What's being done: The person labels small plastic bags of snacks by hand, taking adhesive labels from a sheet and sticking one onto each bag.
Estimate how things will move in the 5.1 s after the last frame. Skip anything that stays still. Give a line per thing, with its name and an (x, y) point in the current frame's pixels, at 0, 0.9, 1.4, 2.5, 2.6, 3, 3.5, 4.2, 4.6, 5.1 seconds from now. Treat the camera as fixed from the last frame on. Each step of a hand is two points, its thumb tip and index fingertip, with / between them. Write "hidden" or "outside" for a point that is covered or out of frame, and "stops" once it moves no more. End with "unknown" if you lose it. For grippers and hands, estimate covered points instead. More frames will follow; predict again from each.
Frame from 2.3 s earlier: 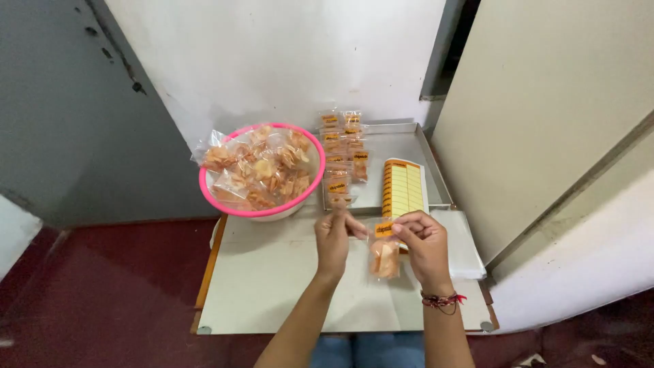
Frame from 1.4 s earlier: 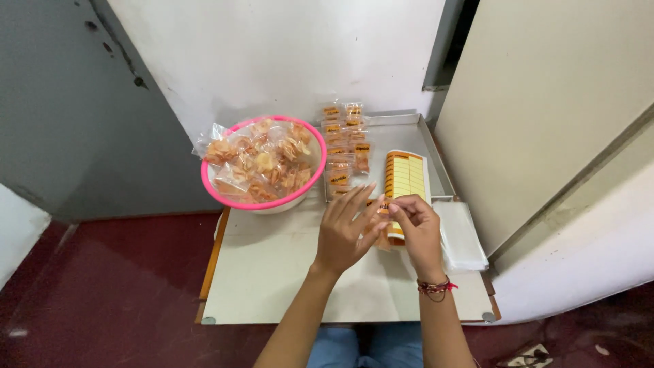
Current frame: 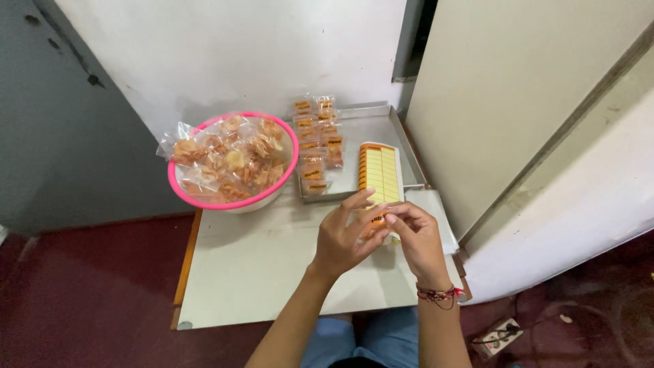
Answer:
small clear snack bag with orange label: (377, 229) (347, 244) (371, 259) (348, 228) (347, 227) (339, 218) (336, 141) (323, 152) stops
yellow and orange label sheets: (380, 182) (380, 182) (380, 182) (380, 182) (380, 182) (380, 182) (380, 182) (380, 182) (380, 182) (369, 193)
left hand: (387, 229)/(386, 205) (363, 233)/(372, 213) (364, 237)/(389, 220) (363, 242)/(349, 242) (364, 242)/(351, 242) (356, 238)/(345, 218) (331, 239)/(327, 228) (333, 244)/(332, 236) (335, 243)/(334, 235) (370, 230)/(357, 214)
right hand: (386, 214)/(386, 211) (367, 225)/(366, 227) (387, 228)/(387, 230) (367, 232)/(370, 221) (366, 233)/(369, 223) (374, 221)/(380, 212) (358, 143)/(363, 140) (343, 157)/(345, 152) (345, 159)/(352, 147) (384, 173)/(397, 165)

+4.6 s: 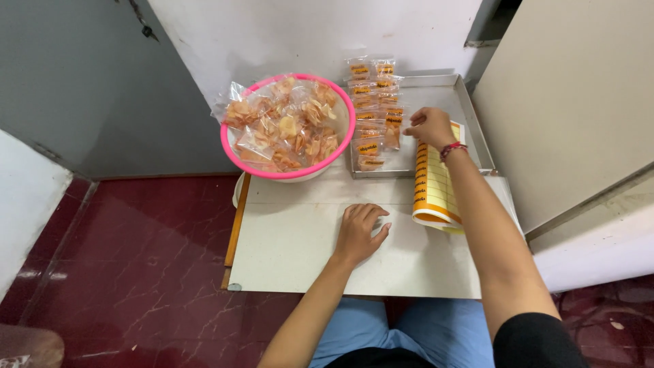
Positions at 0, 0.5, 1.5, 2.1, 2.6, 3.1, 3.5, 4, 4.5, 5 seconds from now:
yellow and orange label sheets: (433, 180) (444, 178) (452, 230) (458, 246) (472, 249) (469, 247) (473, 258) (481, 263) (471, 259) (457, 269)
left hand: (387, 224)/(387, 215) (431, 216)/(415, 195) (447, 183)/(393, 138) (454, 201)/(400, 145) (453, 174)/(448, 143) (450, 172)/(449, 150) (448, 173)/(448, 150) (443, 174)/(445, 152) (439, 171)/(442, 150) (437, 178)/(435, 159)
right hand: (403, 134)/(412, 120) (445, 152)/(460, 144) (452, 173)/(472, 138) (455, 170)/(452, 169) (459, 165)/(457, 154) (455, 167)/(447, 151) (454, 167)/(445, 157) (454, 165)/(444, 158) (451, 165)/(443, 157) (445, 175)/(434, 167)

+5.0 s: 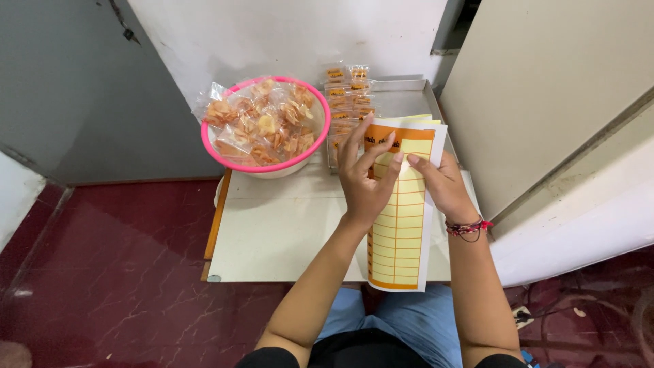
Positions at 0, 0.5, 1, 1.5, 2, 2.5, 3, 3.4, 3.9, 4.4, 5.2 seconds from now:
orange adhesive label: (404, 132) (404, 132) (404, 132) (404, 132) (404, 132) hidden hidden hidden (380, 162) (379, 162) (374, 159)
left hand: (400, 153)/(397, 135) (405, 162)/(402, 147) (399, 164)/(402, 151) (402, 168)/(402, 160) (401, 162)/(397, 157) (394, 160)/(395, 156) (392, 159)/(387, 162) (388, 160)/(383, 165) (387, 163)/(383, 166) (384, 162)/(382, 167) (384, 150)/(377, 153)
right hand: (407, 152)/(398, 145) (412, 154)/(400, 150) (407, 156)/(394, 154) (408, 160)/(397, 159) stops

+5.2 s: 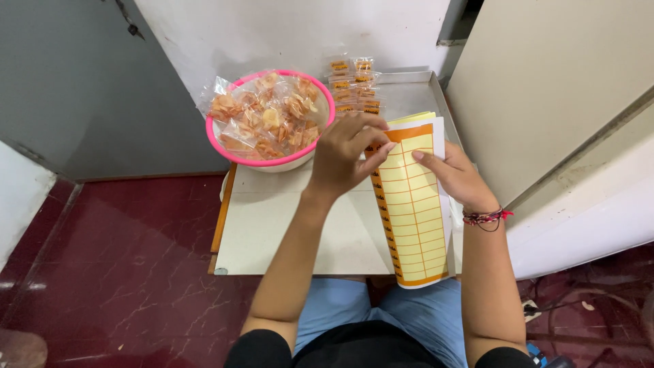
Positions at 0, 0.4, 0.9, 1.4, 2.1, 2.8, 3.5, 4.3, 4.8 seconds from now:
yellow and orange label sheets: (412, 201) (412, 199) (414, 188) (414, 188) (417, 188) (424, 165) (418, 173) (413, 178) (413, 178)
orange adhesive label: (378, 147) (385, 142) (394, 135) (399, 131) (398, 130) (398, 114) (394, 100) (386, 105) (400, 121)
left hand: (389, 141)/(382, 143) (397, 135)/(388, 135) (406, 139)/(391, 130) (399, 131)/(393, 134) (396, 132)/(392, 134) (391, 120)/(388, 125) (389, 111)/(390, 110) (385, 117)/(385, 113) (315, 101)/(309, 99)
right hand: (413, 150)/(402, 149) (407, 151)/(396, 144) (414, 137)/(405, 131) (414, 135)/(406, 131) (417, 139)/(408, 134) (434, 108)/(453, 67) (417, 100)/(414, 87) (392, 111)/(394, 112) (407, 121)/(406, 121)

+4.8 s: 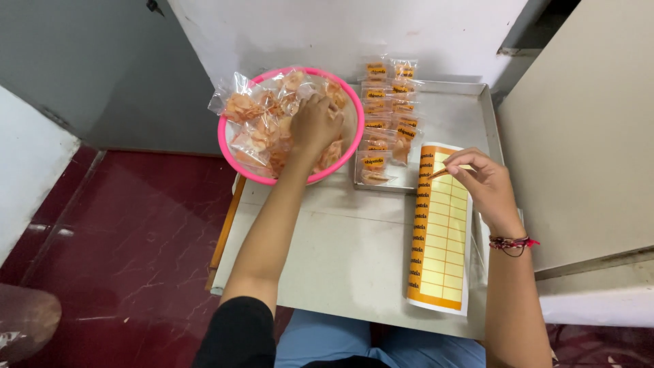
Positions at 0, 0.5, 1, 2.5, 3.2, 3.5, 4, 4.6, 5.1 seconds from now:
orange adhesive label: (440, 173) (445, 174) (460, 170) (511, 70) (511, 66) (519, 65) (530, 66) (528, 67) (510, 71)
small clear bag of chips: (333, 96) (333, 103) (347, 93) (435, 129) (426, 117) (423, 122) (453, 156) (451, 156) (450, 167)
left hand: (341, 118)/(334, 114) (336, 102)/(334, 86) (337, 96)/(331, 97) (421, 122)/(416, 111) (430, 131)/(426, 124) (430, 136)/(423, 129) (452, 176)/(460, 137) (459, 164)/(458, 148) (457, 161)/(460, 145)
right hand: (448, 167)/(447, 166) (461, 172)/(455, 170) (466, 172)/(460, 157) (438, 157)/(519, 85) (429, 154)/(517, 87) (440, 162)/(525, 82) (470, 146)/(544, 82) (465, 144)/(540, 79) (454, 156)/(523, 85)

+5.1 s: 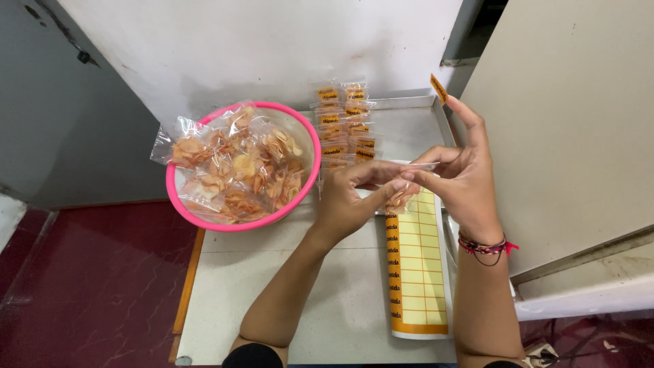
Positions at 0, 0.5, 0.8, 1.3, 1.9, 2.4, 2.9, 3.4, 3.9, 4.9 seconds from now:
orange adhesive label: (438, 88) (444, 88) (451, 88) (422, 158) (394, 160) (393, 160) (392, 159) stops
small clear bag of chips: (400, 190) (398, 188) (397, 186) (390, 173) (391, 177) stops
left hand: (404, 184)/(405, 167) (394, 178)/(397, 166) (390, 167)/(399, 161) (384, 165)/(385, 155) (389, 178)/(388, 161) (391, 178)/(386, 166) (387, 175)/(387, 166) (378, 171)/(383, 169) (374, 169)/(381, 175) (372, 171)/(379, 169)
right hand: (402, 178)/(454, 99) (411, 172)/(461, 99) (412, 165)/(470, 100) (441, 152)/(444, 154) (414, 156)/(417, 165) (412, 155)/(417, 165) (409, 152)/(414, 162) (408, 155)/(413, 164) (406, 153)/(413, 163) (401, 154)/(411, 160)

